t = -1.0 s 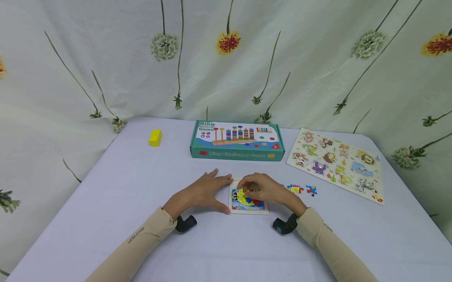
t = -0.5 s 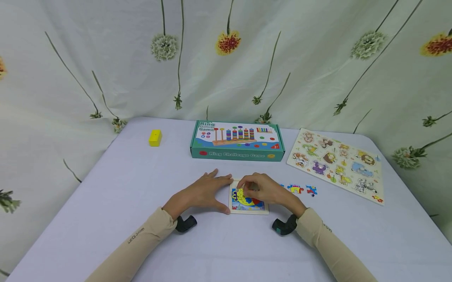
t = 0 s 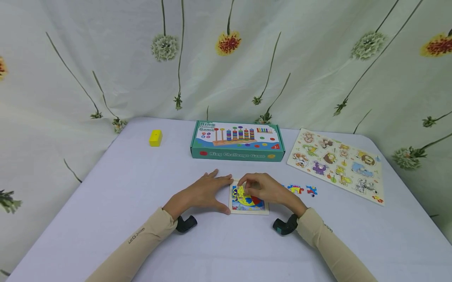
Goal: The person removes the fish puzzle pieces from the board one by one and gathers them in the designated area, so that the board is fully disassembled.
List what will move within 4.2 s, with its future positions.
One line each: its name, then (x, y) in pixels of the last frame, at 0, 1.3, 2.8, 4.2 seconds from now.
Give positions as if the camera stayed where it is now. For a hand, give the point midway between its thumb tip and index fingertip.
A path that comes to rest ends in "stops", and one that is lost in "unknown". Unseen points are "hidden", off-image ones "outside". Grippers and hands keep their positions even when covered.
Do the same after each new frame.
yellow puzzle piece with black and white marking: (238, 192) (271, 189) (282, 201) (282, 202)
right hand: (232, 188) (266, 186) (278, 198) (278, 198)

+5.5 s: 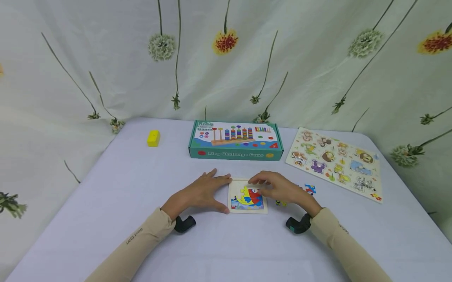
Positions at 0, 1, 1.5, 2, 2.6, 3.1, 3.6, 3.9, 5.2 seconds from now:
yellow and blue puzzle piece: (246, 195) (246, 196) (246, 195) (246, 196) (246, 195) (248, 194) (248, 194) (248, 193) (278, 194)
right hand: (244, 188) (240, 190) (240, 190) (240, 190) (240, 190) (239, 189) (239, 189) (239, 189) (271, 188)

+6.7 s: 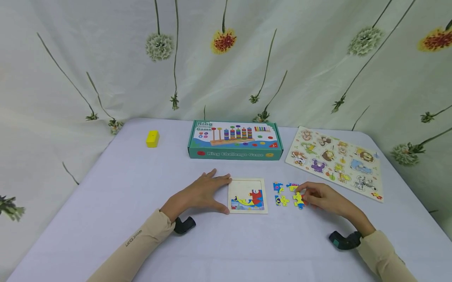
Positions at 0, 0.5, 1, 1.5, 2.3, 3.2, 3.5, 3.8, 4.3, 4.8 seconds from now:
right hand: (290, 195) (290, 195) (290, 193) (289, 193) (252, 187) (247, 194) stops

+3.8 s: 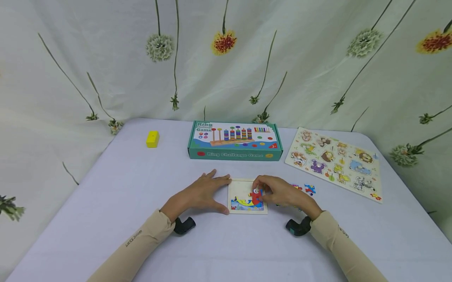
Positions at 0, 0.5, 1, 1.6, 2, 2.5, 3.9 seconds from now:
red fish-eye puzzle piece: (256, 194) (257, 194) (257, 194) (256, 193) (257, 189) (272, 187) (315, 199)
right hand: (247, 194) (248, 193) (248, 195) (248, 192) (248, 190) (266, 187) (310, 198)

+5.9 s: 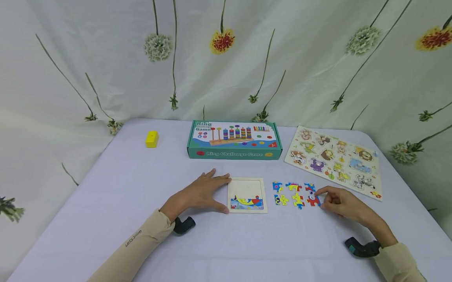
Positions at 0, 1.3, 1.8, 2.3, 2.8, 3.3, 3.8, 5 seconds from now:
right hand: (309, 200) (273, 184) (244, 191) (236, 197) (232, 198) (232, 200) (231, 199) (228, 198)

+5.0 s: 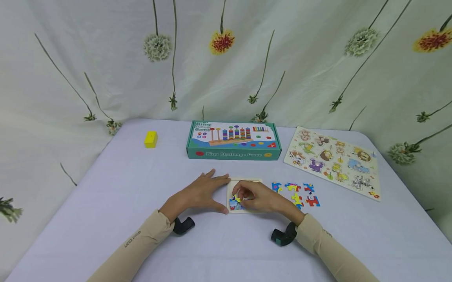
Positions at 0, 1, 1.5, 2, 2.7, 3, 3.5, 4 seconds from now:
light blue corner puzzle piece: (235, 203) (236, 201) (243, 199) (263, 202) (284, 213) (285, 216) stops
right hand: (228, 199) (229, 197) (236, 194) (256, 199) (277, 209) (278, 212) stops

